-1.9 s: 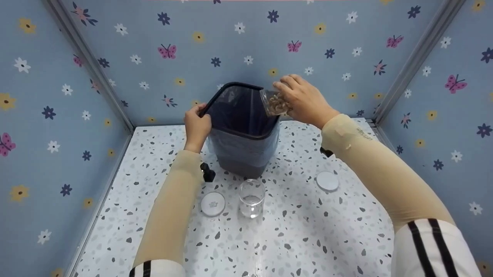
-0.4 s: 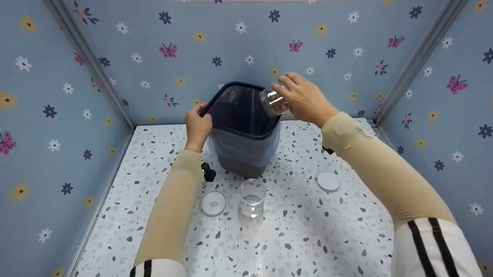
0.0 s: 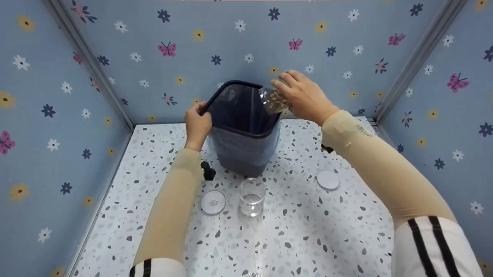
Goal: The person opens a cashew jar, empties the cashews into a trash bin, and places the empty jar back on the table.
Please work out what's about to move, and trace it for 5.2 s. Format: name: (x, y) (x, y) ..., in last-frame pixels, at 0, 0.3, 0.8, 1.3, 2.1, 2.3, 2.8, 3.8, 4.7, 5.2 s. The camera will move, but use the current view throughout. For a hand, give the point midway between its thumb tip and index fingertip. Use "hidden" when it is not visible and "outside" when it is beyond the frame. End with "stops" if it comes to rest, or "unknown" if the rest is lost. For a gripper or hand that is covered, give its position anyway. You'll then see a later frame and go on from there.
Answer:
clear plastic cashew jar: (277, 99) (276, 98) (275, 97) (274, 98) (274, 98) (275, 97) (276, 97) (284, 98) (286, 95) (286, 94)
right hand: (275, 86) (274, 87) (274, 85) (273, 85) (273, 85) (274, 85) (275, 85) (281, 93) stops

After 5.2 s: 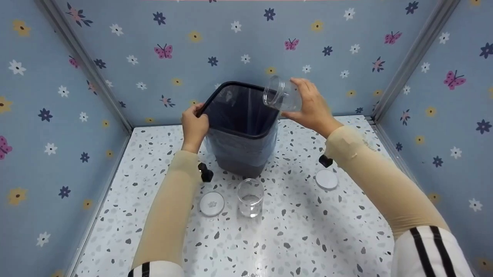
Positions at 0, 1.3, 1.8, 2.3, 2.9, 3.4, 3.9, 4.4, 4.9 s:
clear plastic cashew jar: (283, 95) (287, 101) (291, 108) (294, 117) (296, 125) (296, 132) (298, 140) (297, 147) (295, 157)
right hand: (280, 95) (282, 103) (285, 110) (287, 117) (289, 126) (290, 132) (291, 139) (291, 146) (290, 156)

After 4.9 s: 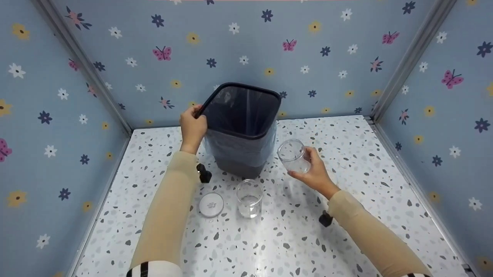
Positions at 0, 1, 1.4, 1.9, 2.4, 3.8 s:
clear plastic cashew jar: (294, 157) (290, 175) (289, 180) (286, 183) (286, 184) (292, 188)
right hand: (289, 157) (286, 175) (284, 179) (283, 183) (283, 183) (288, 185)

